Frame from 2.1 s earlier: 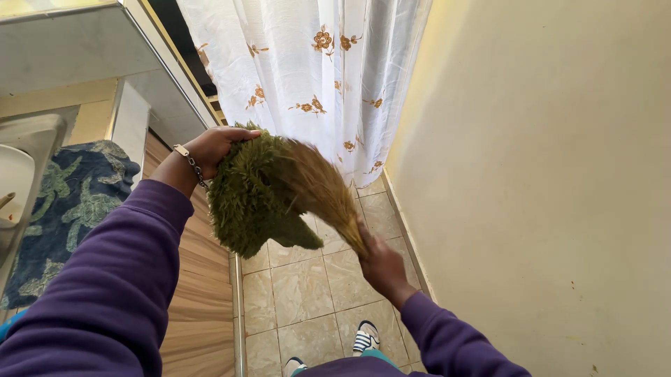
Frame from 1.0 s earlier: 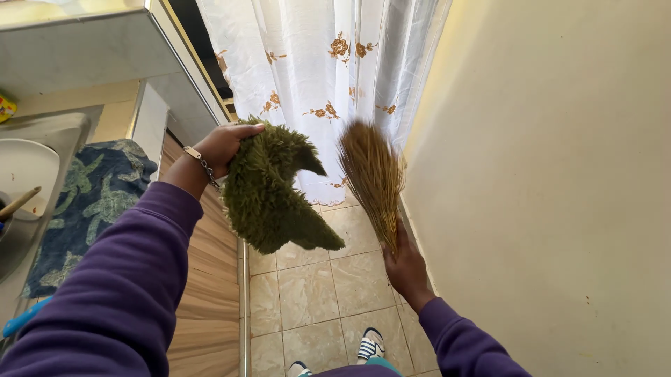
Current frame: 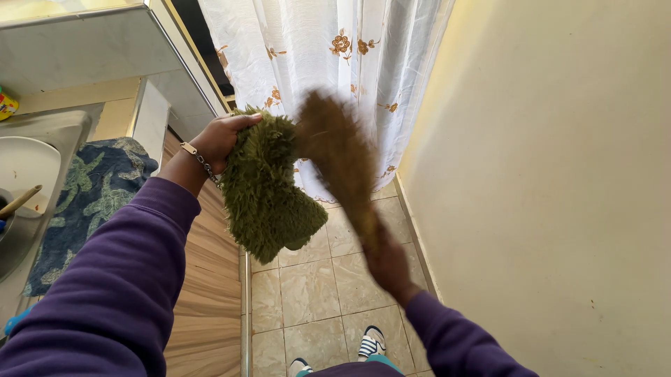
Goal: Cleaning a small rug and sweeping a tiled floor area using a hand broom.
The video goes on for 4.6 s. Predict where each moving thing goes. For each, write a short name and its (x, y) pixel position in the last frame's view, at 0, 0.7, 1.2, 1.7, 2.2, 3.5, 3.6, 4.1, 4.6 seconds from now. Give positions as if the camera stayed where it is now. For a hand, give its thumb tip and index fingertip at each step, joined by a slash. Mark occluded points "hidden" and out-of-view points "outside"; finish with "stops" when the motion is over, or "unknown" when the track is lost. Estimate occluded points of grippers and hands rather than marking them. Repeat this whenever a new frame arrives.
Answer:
small green shaggy rug: (265, 186) (263, 153) (268, 153) (282, 145) (286, 186) (288, 205) (289, 211) (297, 238) (310, 235)
straw hand broom: (344, 168) (364, 169) (365, 232) (350, 263) (404, 185) (407, 231) (413, 243) (440, 285) (406, 301)
left hand: (256, 117)/(266, 126) (220, 86)/(234, 89) (221, 91)/(230, 95) (236, 84)/(251, 84) (285, 123)/(287, 127) (286, 173)/(272, 162) (283, 177)/(268, 167) (296, 207)/(288, 195) (298, 211)/(290, 200)
right hand: (364, 242)/(375, 209) (380, 245)/(395, 209) (391, 276)/(387, 244) (378, 290)/(367, 264) (407, 239)/(423, 206) (401, 257)/(406, 250) (408, 265)/(414, 263) (436, 301)/(454, 298) (437, 284)/(473, 265)

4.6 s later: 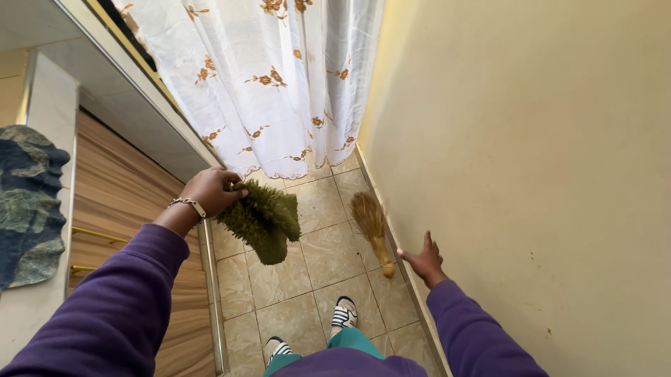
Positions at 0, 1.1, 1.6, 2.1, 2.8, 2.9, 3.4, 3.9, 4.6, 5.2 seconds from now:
small green shaggy rug: (263, 218) (264, 220) (285, 215) (331, 215) (394, 331) (402, 354) outside outside outside outside
left hand: (246, 193)/(237, 182) (247, 198)/(245, 187) (256, 184)/(247, 175) (302, 188)/(296, 180) (430, 311)/(427, 297) (448, 346)/(441, 324) outside outside outside outside
right hand: (398, 251)/(431, 229) (312, 204)/(283, 183) (335, 204)/(342, 197) (371, 211)/(372, 216) (447, 315)/(439, 317) (462, 341)/(453, 343) outside outside unknown

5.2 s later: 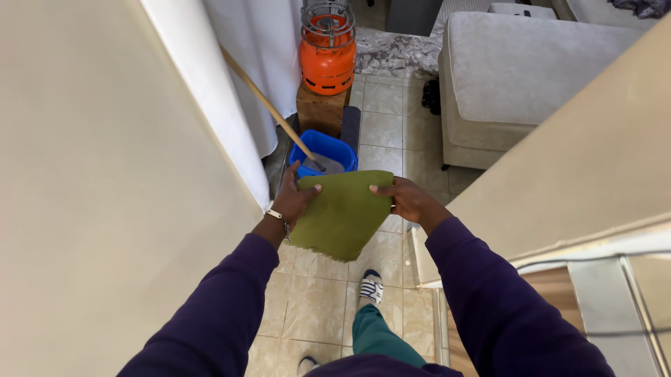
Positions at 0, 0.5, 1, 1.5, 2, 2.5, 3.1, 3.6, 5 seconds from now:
small green shaggy rug: (340, 212) (355, 140) (361, 94) (344, 39) (333, 29) (334, 37) (343, 24) (343, 24) hidden
left hand: (321, 188)/(300, 163) (342, 119)/(337, 111) (338, 88)/(335, 79) (322, 25)/(312, 23) (312, 6)/(301, 13) (307, 18)/(292, 20) (307, 35)/(298, 39) (292, 93)/(281, 97) outside
right hand: (373, 187)/(370, 184) (387, 132)/(387, 116) (382, 71)/(384, 63) (364, 11)/(369, 7) (345, 3)/(349, 1) (337, 6)/(338, 2) (321, 28)/(312, 19) (299, 95)/(280, 87) (318, 359)/outside

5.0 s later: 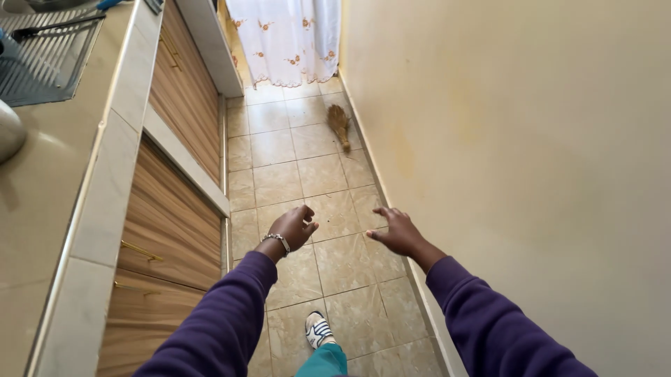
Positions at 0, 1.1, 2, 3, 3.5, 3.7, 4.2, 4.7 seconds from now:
straw hand broom: (339, 126) (339, 126) (339, 126) (342, 124) (343, 115) (360, 110) (346, 103) (301, 138)
left hand: (317, 224)/(310, 217) (282, 107)/(275, 104) (294, 91)/(289, 87) (319, 135)/(317, 132) (320, 131)/(317, 126) (319, 122)/(316, 118) (307, 115)/(305, 111) (282, 145)/(279, 144)
right hand: (367, 234)/(375, 210) (321, 111)/(328, 100) (334, 95)/(341, 89) (344, 146)/(354, 142) (353, 136)/(361, 129) (362, 130)/(373, 123) (351, 125)/(361, 118) (312, 150)/(318, 153)

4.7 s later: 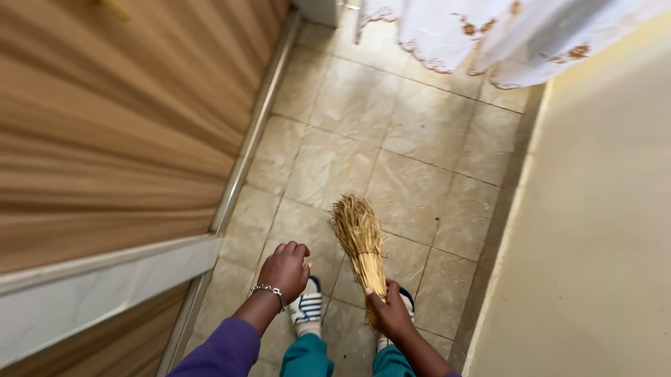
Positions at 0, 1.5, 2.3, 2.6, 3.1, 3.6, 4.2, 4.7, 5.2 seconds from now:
straw hand broom: (362, 248) (216, 261) (268, 261) (307, 186) (385, 181) (404, 200) (412, 225) (348, 228) (314, 178)
left hand: (309, 267)/(306, 256) (209, 300)/(205, 292) (234, 286)/(226, 280) (244, 274)/(238, 266) (275, 271)/(269, 262) (308, 267)/(301, 257) (327, 241)/(321, 229) (322, 223)/(314, 212) (277, 216)/(270, 209)
right hand: (368, 290)/(380, 282) (253, 291)/(241, 263) (310, 270)/(294, 257) (325, 236)/(323, 207) (385, 228)/(385, 200) (439, 223)/(432, 206) (452, 238)/(448, 227) (388, 249)/(372, 229) (347, 225)/(342, 199)

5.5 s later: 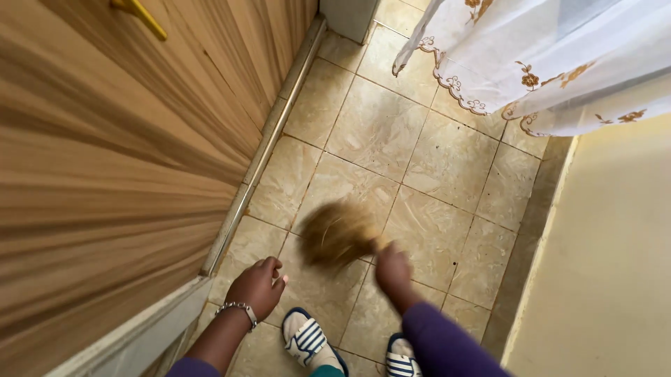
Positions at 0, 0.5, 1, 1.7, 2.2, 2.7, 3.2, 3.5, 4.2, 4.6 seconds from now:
straw hand broom: (342, 236) (324, 237) (416, 155) (390, 146) (284, 223) (295, 250) (345, 117) (314, 184) (395, 148) (462, 159)
left hand: (285, 278)/(278, 266) (295, 251)/(286, 239) (297, 252)/(288, 243) (330, 237)/(320, 228) (323, 237)/(318, 229) (280, 214)/(274, 216) (260, 231)/(256, 234) (289, 203)/(284, 215) (320, 200)/(309, 218) (346, 195)/(330, 204)
right hand: (383, 258)/(376, 241) (373, 275)/(353, 248) (421, 202)/(426, 174) (393, 193)/(406, 168) (322, 232)/(317, 225) (316, 273)/(307, 249) (360, 158)/(371, 135) (347, 228)/(348, 203) (418, 197)/(430, 173) (479, 190)/(488, 183)

